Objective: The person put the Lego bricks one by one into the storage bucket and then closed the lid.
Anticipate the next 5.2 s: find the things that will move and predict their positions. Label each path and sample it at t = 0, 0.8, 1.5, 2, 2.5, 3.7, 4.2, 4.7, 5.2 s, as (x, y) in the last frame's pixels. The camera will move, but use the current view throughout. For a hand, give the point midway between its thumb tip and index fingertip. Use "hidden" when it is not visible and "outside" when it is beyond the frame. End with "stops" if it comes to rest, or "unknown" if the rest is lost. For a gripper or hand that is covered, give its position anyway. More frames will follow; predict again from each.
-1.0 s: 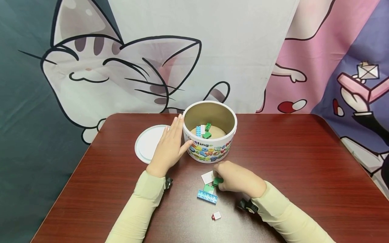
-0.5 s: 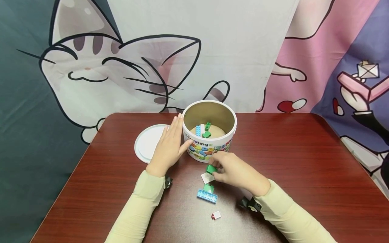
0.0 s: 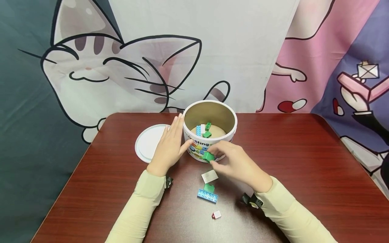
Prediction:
small dark green brick: (208, 157) (209, 118) (221, 131) stops
flat white brick: (210, 177) (210, 177) (210, 177) (210, 177) (210, 177) (208, 177) (208, 177) (207, 172) (208, 160)
right hand: (210, 158) (211, 120) (215, 112) (216, 118) (213, 149) (207, 180) (209, 179) (207, 174) (207, 161)

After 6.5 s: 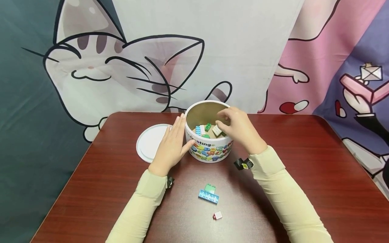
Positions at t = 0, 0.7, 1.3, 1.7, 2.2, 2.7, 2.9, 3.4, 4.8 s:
wide green brick: (210, 188) (210, 188) (210, 188) (210, 188) (210, 188) (213, 185) (212, 184) (212, 182) (212, 127)
right hand: (217, 120) (215, 149) (209, 179) (208, 186) (208, 189) (211, 185) (212, 186) (213, 185) (214, 132)

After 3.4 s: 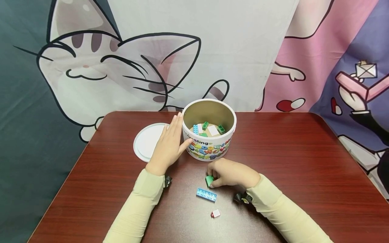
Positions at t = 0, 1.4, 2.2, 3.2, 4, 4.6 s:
wide green brick: (210, 181) (209, 126) hidden hidden hidden hidden
right hand: (211, 184) (212, 130) (207, 118) (205, 159) (203, 193) (201, 196)

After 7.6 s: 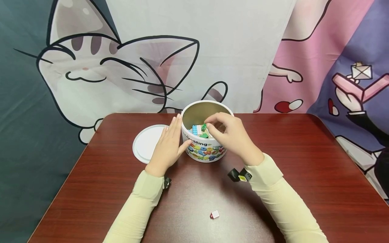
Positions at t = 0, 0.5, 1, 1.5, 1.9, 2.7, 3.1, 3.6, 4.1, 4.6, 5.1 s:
small red and white brick: (215, 215) (215, 215) (215, 215) (214, 216) (214, 215) (209, 182) (210, 154) (211, 124) hidden hidden hidden
right hand: (206, 125) (207, 170) (213, 207) (217, 215) (217, 216) (210, 187) (209, 158) (211, 125) (218, 117) (217, 122) (204, 144)

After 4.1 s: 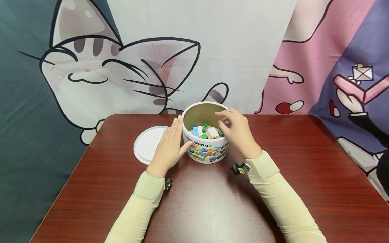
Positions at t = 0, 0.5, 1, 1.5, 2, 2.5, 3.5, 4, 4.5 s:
round white bucket lid: (150, 144) (150, 144) (150, 144) (150, 144) (157, 146) (158, 146) (160, 145) (163, 145) (184, 127)
right hand: (219, 118) (217, 123) (205, 145) (184, 162) (173, 160) (169, 158) (170, 168) (176, 156) (201, 134)

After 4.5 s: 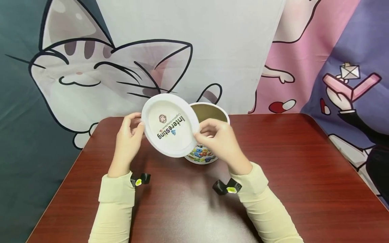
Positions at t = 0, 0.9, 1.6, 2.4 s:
round white bucket lid: (170, 126) (201, 118) (202, 120) (202, 121)
left hand: (140, 119) (176, 125) (178, 127) (188, 112)
right hand: (195, 134) (225, 117) (226, 120) (210, 112)

